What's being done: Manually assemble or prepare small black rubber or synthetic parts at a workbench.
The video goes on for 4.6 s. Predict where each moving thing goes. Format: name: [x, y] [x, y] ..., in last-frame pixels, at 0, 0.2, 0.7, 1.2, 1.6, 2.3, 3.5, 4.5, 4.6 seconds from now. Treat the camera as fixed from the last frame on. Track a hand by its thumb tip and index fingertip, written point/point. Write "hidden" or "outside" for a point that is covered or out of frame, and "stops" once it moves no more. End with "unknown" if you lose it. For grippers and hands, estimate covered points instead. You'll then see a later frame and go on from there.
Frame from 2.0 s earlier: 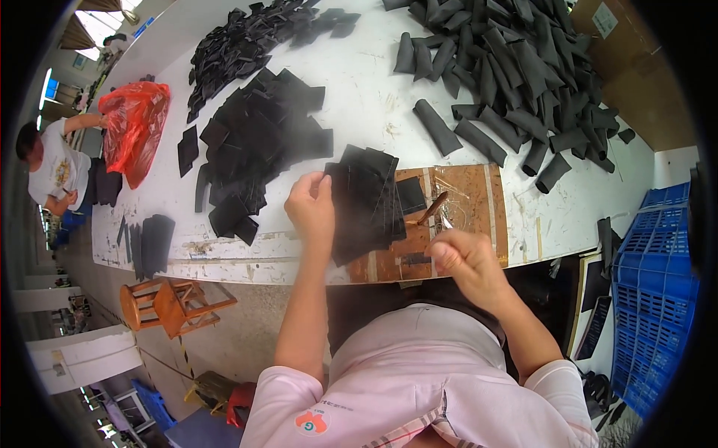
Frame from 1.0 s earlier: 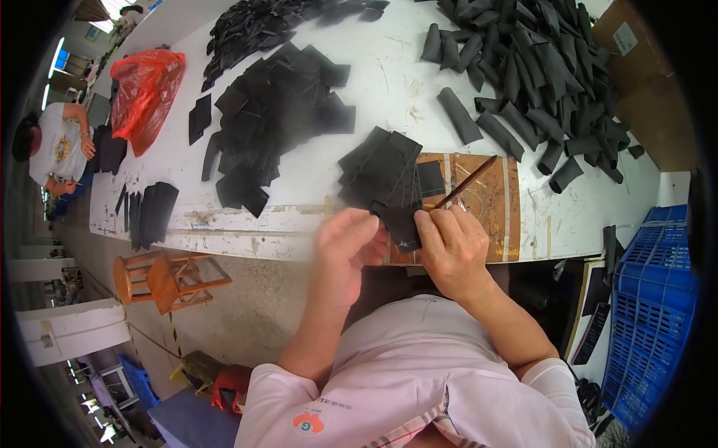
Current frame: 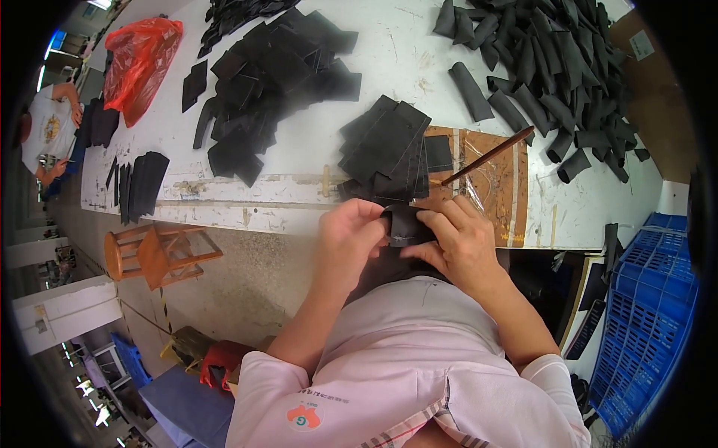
black fabric sleeve: [408, 225] [423, 203] [407, 200] [406, 225] [425, 208] [460, 205] [502, 159] [453, 153] [469, 159]
left hand: [387, 218]/[387, 219] [405, 233]/[402, 232] [408, 232]/[407, 225] [395, 237]/[396, 209] [399, 227]/[397, 208] [452, 212]/[446, 202] [471, 135]/[533, 85] [455, 159]/[448, 148] [461, 162]/[454, 149]
right hand: [429, 242]/[435, 222] [412, 248]/[425, 225] [416, 236]/[420, 219] [421, 234]/[423, 219] [426, 221]/[422, 234] [467, 220]/[472, 225] [533, 125]/[523, 156] [468, 188]/[495, 165] [475, 177]/[491, 172]

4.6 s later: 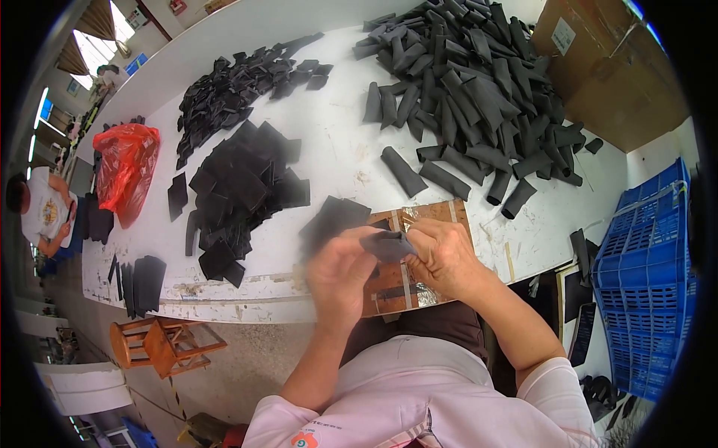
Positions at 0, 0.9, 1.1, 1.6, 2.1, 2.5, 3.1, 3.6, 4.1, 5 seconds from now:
black fabric sleeve: [387, 245] [400, 242] [401, 246] [405, 247] [373, 245] [378, 255] [379, 252] [443, 111] hidden hidden
black fabric sleeve: hidden hidden hidden hidden hidden hidden hidden [337, 240] [333, 245] [364, 261]
left hand: [371, 255]/[366, 245] [411, 252]/[414, 242] [396, 245]/[403, 231] [412, 253]/[409, 235] [323, 240]/[341, 230] [346, 247]/[357, 236] [366, 245]/[362, 235] [320, 212]/[306, 200] [303, 271]/[313, 246] [365, 287]/[356, 277]
right hand: [402, 254]/[415, 247] [388, 257]/[393, 252] [390, 258]/[401, 249] [391, 264]/[407, 256] [388, 264]/[413, 253] [378, 268]/[405, 261] [385, 267]/[415, 259] [436, 121]/[420, 170] [405, 286]/[406, 296] [383, 289]/[380, 278]

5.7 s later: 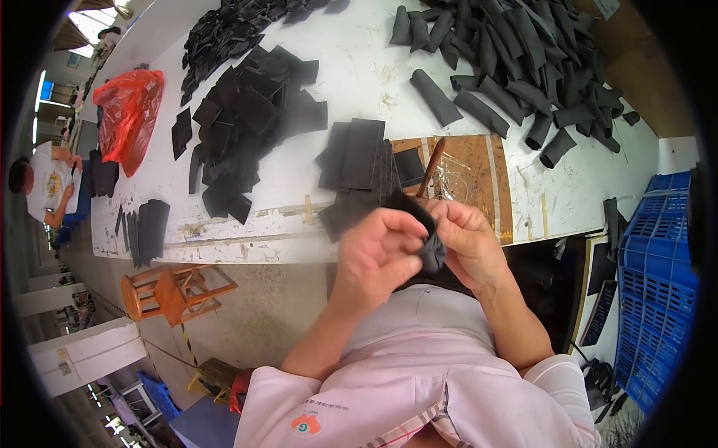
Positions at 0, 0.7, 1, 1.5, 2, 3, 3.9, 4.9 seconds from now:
black fabric sleeve: [422, 230] [423, 221] [425, 284] [474, 198] [431, 167] [447, 169] [398, 172] [388, 215]
left hand: [417, 264]/[416, 227] [401, 223]/[391, 203] [402, 243]/[453, 169] [440, 193]/[425, 135] [418, 166]/[419, 150] [461, 168]/[454, 160] [357, 135]/[370, 129] [351, 206]/[347, 183]
right hand: [437, 221]/[435, 233] [440, 211]/[441, 226] [468, 181]/[456, 207] [448, 145]/[447, 170] [438, 172]/[442, 152] [425, 197]/[432, 184] [428, 189]/[454, 188] [386, 209]/[374, 208]

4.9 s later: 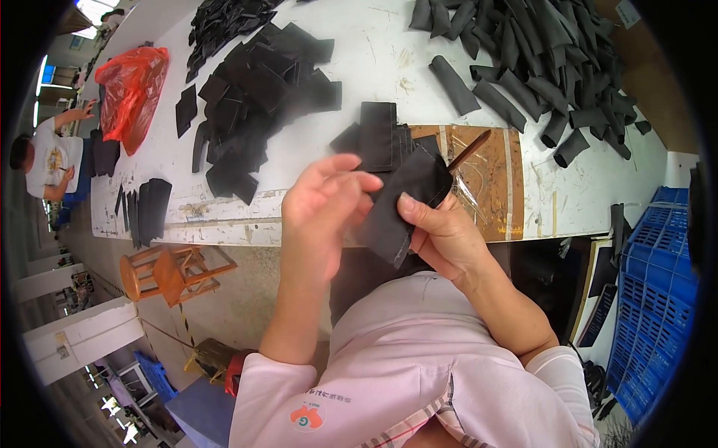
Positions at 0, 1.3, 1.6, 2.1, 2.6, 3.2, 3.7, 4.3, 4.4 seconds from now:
black fabric sleeve: hidden [388, 206] [380, 202] [400, 211] [435, 236] [446, 165] [443, 162] [414, 158] [432, 166]
left hand: [367, 193]/[362, 169] [389, 228]/[387, 222] [379, 221]/[369, 198] [383, 221]/[375, 199] [422, 224]/[418, 206] [416, 149]/[447, 135] [423, 149]/[414, 116] [399, 164]/[405, 152] [411, 170]/[413, 160]
right hand: [403, 198]/[388, 197] [402, 236]/[404, 219] [406, 228]/[409, 217] [413, 208]/[414, 222] [446, 226]/[453, 226] [465, 139]/[464, 171] [454, 142]/[448, 164] [442, 193]/[467, 169] [452, 194]/[468, 183]

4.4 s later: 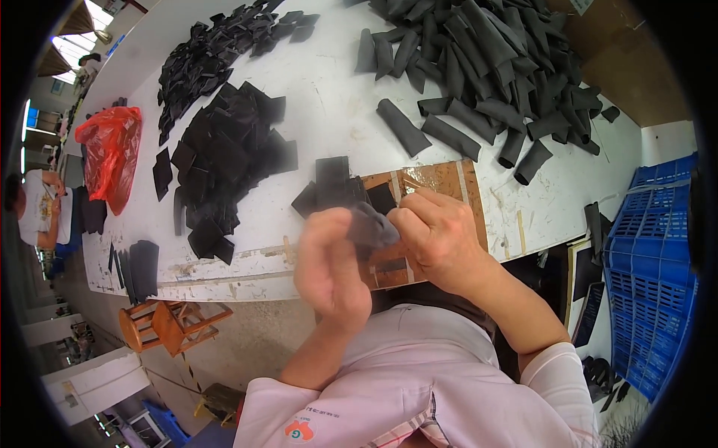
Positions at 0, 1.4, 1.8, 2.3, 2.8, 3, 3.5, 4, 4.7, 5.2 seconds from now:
black fabric sleeve: [372, 227] [391, 232] [365, 234] [373, 240] hidden hidden hidden hidden hidden hidden
black fabric sleeve: [332, 181] [332, 181] [332, 181] [332, 181] [335, 191] [347, 227] [369, 270] [370, 291] [361, 254] [381, 277]
left hand: [347, 241]/[350, 229] [393, 239]/[395, 219] [329, 226]/[338, 213] [354, 237]/[347, 227] [322, 205]/[315, 208] [320, 243]/[317, 235] [343, 287]/[342, 269] [360, 289]/[357, 280] [348, 271]/[339, 255] [374, 280]/[372, 261]
right hand: [401, 244]/[412, 235] [404, 237]/[396, 214] [387, 245]/[412, 236] [393, 246]/[408, 238] [415, 218]/[411, 219] [369, 280]/[380, 266] [392, 271]/[384, 266] [366, 300]/[372, 275] [366, 277]/[367, 284] [386, 278]/[393, 273]

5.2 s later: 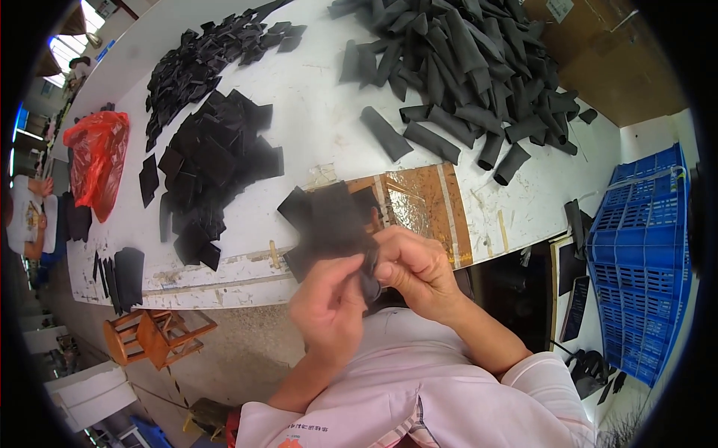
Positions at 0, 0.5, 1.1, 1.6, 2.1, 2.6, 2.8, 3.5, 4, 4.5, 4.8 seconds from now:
black fabric sleeve: [368, 274] [357, 275] [369, 218] [376, 223] [367, 224] [394, 227] [346, 225] hidden hidden hidden hidden
black fabric sleeve: hidden hidden hidden hidden hidden hidden hidden [322, 227] [330, 229] [367, 267] [365, 267]
left hand: [361, 278]/[358, 259] [337, 251]/[320, 231] [342, 204]/[368, 183] [364, 220]/[348, 187] [361, 241]/[351, 217] [386, 231]/[380, 205] [280, 225]/[299, 212] [301, 194]/[281, 187] [314, 234]/[310, 231] [320, 273]/[331, 263] [338, 274]/[341, 271]
right hand: [373, 274]/[379, 269] [373, 270]/[387, 267] [378, 194]/[386, 217] [378, 206]/[382, 217] [382, 243]/[399, 232] [383, 236]/[389, 225] [377, 239]/[394, 221] [451, 59]/[428, 86] [364, 277]/[373, 267] [376, 271]/[377, 263] [388, 271]/[389, 264]

